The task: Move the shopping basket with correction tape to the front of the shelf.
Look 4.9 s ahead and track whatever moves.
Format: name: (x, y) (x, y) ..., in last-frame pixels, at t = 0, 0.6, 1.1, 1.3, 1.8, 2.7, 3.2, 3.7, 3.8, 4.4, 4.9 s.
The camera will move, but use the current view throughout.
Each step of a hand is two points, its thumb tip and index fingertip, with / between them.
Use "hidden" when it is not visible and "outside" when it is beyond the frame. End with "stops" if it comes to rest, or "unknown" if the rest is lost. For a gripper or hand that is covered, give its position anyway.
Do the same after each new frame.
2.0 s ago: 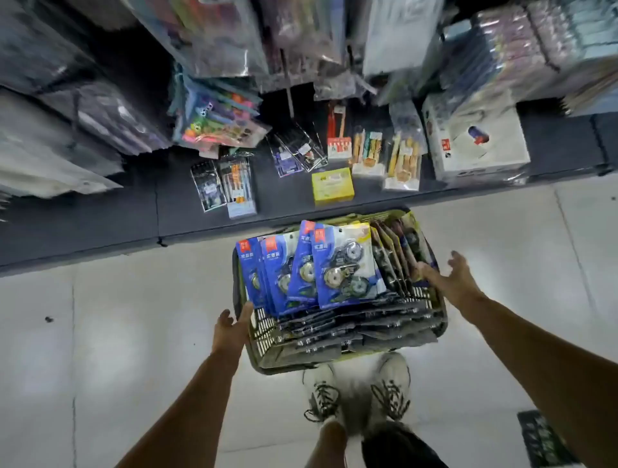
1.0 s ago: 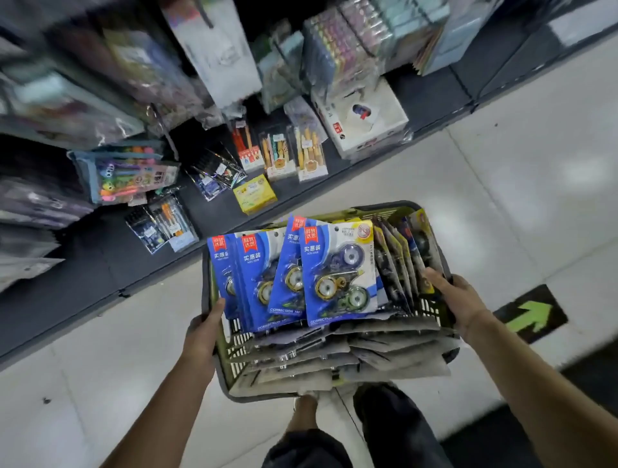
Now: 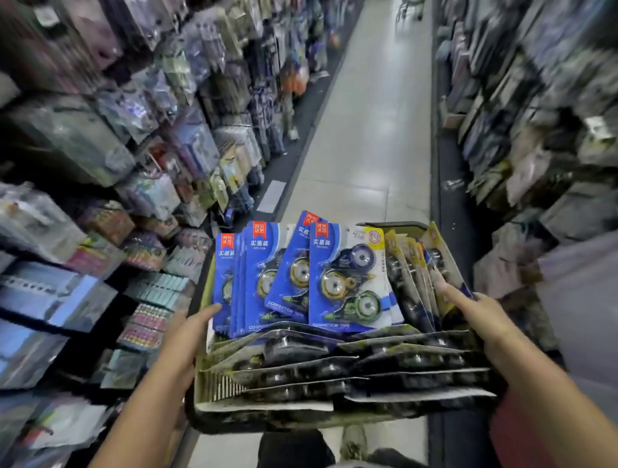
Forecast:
green shopping basket of correction tape: (343, 328) (349, 179) (382, 108) (391, 84) (397, 31) outside outside outside outside outside outside
blue correction tape three-pack: (350, 277) (364, 149) (394, 88) (400, 66) (407, 17) outside outside outside outside outside outside
left hand: (223, 302)/(214, 306) (273, 147)/(267, 155) (324, 78)/(318, 94) (335, 59)/(330, 75) (353, 10)/(347, 25) outside outside outside outside outside outside
right hand: (436, 282)/(440, 298) (429, 150)/(440, 176) (445, 83)/(452, 109) (447, 57)/(454, 82) (443, 3)/(448, 29) outside outside outside outside outside outside

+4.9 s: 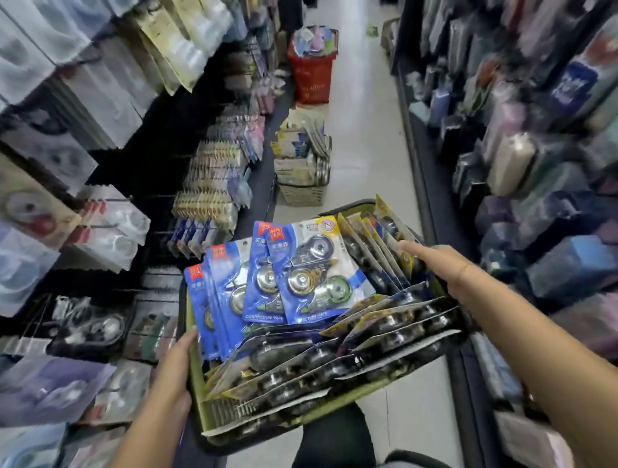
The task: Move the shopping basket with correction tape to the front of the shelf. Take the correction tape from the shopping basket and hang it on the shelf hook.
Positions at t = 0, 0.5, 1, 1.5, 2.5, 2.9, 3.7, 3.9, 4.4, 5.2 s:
green shopping basket of correction tape: (319, 323) (278, 210) (274, 197) (281, 232) (288, 287) (298, 285) stops
blue correction tape three-pack: hidden hidden hidden hidden hidden hidden (291, 318) (278, 299) (273, 300) (251, 343)
blue correction tape three-pack: (315, 270) (285, 215) (277, 225) (282, 262) (260, 294) (257, 289) (258, 283) stops
left hand: (199, 324)/(217, 326) (191, 247)/(202, 251) (207, 258)/(216, 264) (251, 305)/(260, 317) (257, 343)/(266, 348) (256, 348)/(268, 341) (263, 343)/(274, 335) (263, 354)/(270, 346) (265, 304)/(256, 305) (244, 354)/(241, 340)
right hand: (391, 233)/(409, 247) (327, 139)/(344, 157) (297, 153)/(311, 164) (285, 200)/(294, 208) (278, 256)/(285, 254) (296, 301)/(274, 298) (295, 309)/(284, 306) (277, 288)/(268, 286) (273, 287)/(258, 286) (294, 307)/(299, 303)

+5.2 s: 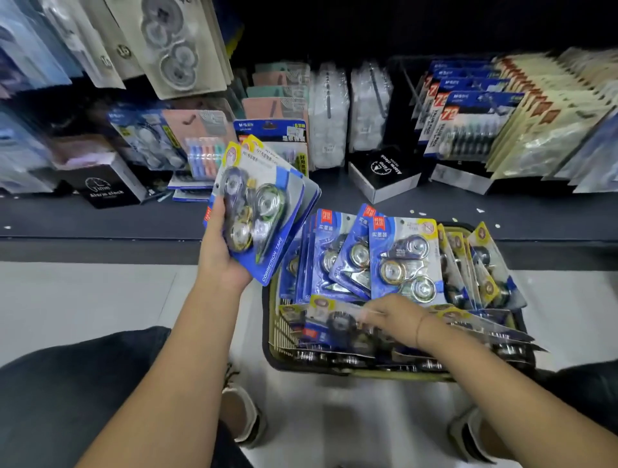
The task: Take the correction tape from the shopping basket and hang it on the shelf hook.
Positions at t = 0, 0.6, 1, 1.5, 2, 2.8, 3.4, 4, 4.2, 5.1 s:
blue correction tape three-pack: (340, 326) outside outside outside outside outside outside outside outside hidden
blue correction tape three-pack: (251, 212) outside outside outside outside outside outside outside outside outside
blue correction tape three-pack: hidden hidden hidden hidden hidden hidden outside (171, 26) (167, 21) outside
blue correction tape three-pack: hidden hidden hidden hidden hidden hidden (204, 74) (171, 90) (171, 91) (176, 79)
left hand: (223, 197)/(254, 189) outside (144, 19)/(169, 19) (170, 21)/(185, 15) (180, 22)/(204, 15) (223, 41)/(233, 43) (227, 51)/(234, 51) (176, 79)/(180, 78) (181, 80)/(181, 82) (199, 63)/(204, 78)
right hand: (359, 318)/(370, 330) (369, 18)/(354, 42) outside/(340, 5) outside/(333, 0) outside/(345, 27) outside (286, 47)/(318, 38) (329, 18)/(340, 13) (333, 19)/(345, 14) (299, 11)/(323, 18)

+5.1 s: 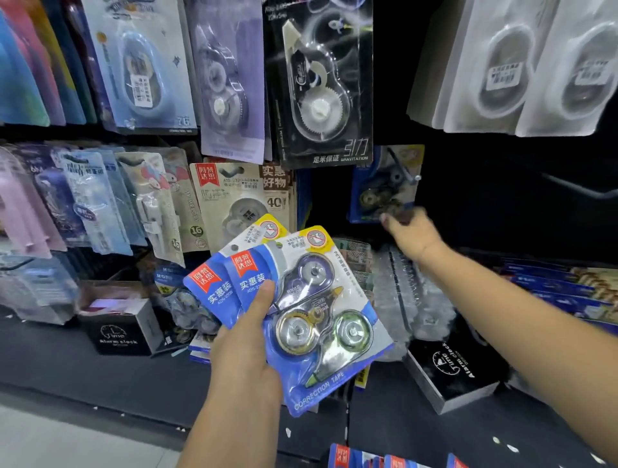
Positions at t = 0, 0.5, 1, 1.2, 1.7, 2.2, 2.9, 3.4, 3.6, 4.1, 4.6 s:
blue correction tape three-pack: (384, 183) (442, 173) (442, 173) (442, 173) hidden hidden hidden hidden hidden hidden hidden
blue correction tape three-pack: (311, 318) (383, 369) (516, 265) (501, 270) (398, 196) (420, 164) (420, 164) (420, 164) hidden hidden hidden
blue correction tape three-pack: (246, 285) (282, 292) (284, 310) (283, 312) (299, 316) (333, 317) (417, 246) (417, 246) (399, 211) (388, 181) (371, 195)
left hand: (279, 279)/(275, 278) (259, 285)/(281, 289) (227, 294)/(252, 300) (234, 292)/(255, 300) (247, 289)/(258, 296) (279, 280)/(293, 293) (362, 339)/(346, 299) (358, 357)/(343, 314) (355, 368)/(342, 326) (358, 344)/(344, 303) (345, 465)/(314, 422)
right hand: (380, 216)/(400, 219) (368, 340)/(389, 302) (452, 274)/(487, 249) (455, 274)/(487, 252) (410, 200)/(419, 214) (384, 235)/(372, 265) (446, 232)/(456, 231) (444, 226)/(449, 231) (416, 198)/(420, 209) (407, 211)/(431, 215) outside

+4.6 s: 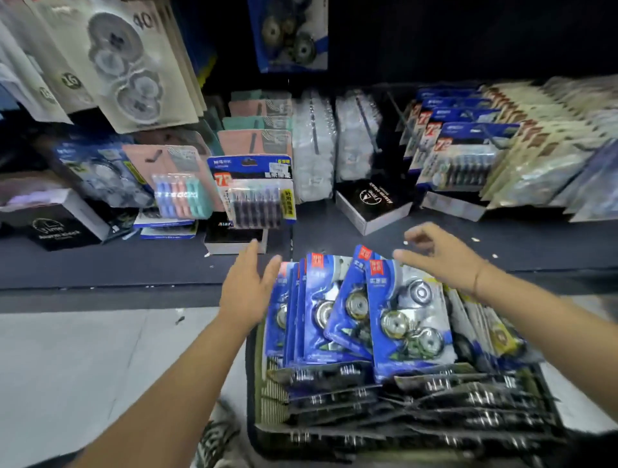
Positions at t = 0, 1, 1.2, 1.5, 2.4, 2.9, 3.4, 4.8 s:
blue correction tape three-pack: (409, 317) (371, 309) (356, 315) (357, 323) (401, 280) (364, 78) (300, 35) outside
blue correction tape three-pack: (355, 304) hidden hidden hidden (341, 297) (231, 106) (175, 117) (224, 108)
blue correction tape three-pack: hidden hidden hidden hidden (307, 317) (174, 145) (149, 156) (190, 145)
stack of blue correction tape packs: (301, 311) (301, 311) (301, 311) (294, 331) (300, 334) (177, 171) (147, 178) (187, 165)
left hand: (275, 264)/(251, 247) (264, 315)/(255, 310) (250, 308)/(266, 320) (294, 298)/(282, 302) (328, 322)/(312, 310) (201, 127)/(191, 131) (153, 132)/(143, 142) (205, 125)/(197, 136)
right hand: (394, 260)/(403, 246) (360, 298)/(398, 284) (343, 305)/(380, 286) (352, 314)/(386, 296) (406, 279)/(417, 272) (382, 59)/(401, 46) (312, 11)/(331, 2) (259, 50)/(281, 70)

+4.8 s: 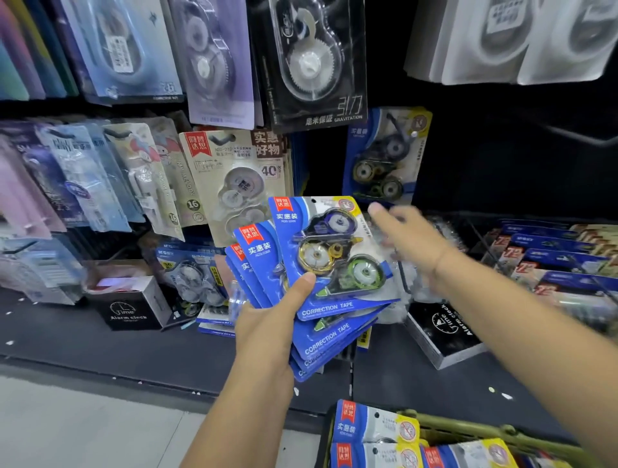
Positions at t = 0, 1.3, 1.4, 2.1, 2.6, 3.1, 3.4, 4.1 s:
blue correction tape three-pack: (333, 256) (426, 209) (418, 193) (389, 158) stops
blue correction tape three-pack: (295, 288) (295, 297) (297, 298) (318, 291) (350, 302) (432, 198) (435, 205) (408, 190)
blue correction tape three-pack: hidden hidden hidden hidden (285, 316) (301, 300) (296, 301) (296, 297)
stack of blue correction tape packs: (288, 309) (294, 329) (295, 330) (306, 326) (302, 351) (305, 328) (300, 327) (299, 321)
left hand: (315, 274)/(299, 276) (275, 267)/(275, 276) (275, 269)/(275, 277) (297, 268)/(296, 276) (327, 284)/(324, 286) (291, 273)/(279, 279) (288, 272)/(274, 281) (286, 270)/(274, 280)
right hand: (367, 201)/(378, 210) (444, 212)/(458, 210) (435, 197)/(444, 199) (371, 192)/(379, 223) (361, 315)/(381, 290) (434, 224)/(461, 204) (438, 226)/(460, 207) (419, 200)/(432, 198)

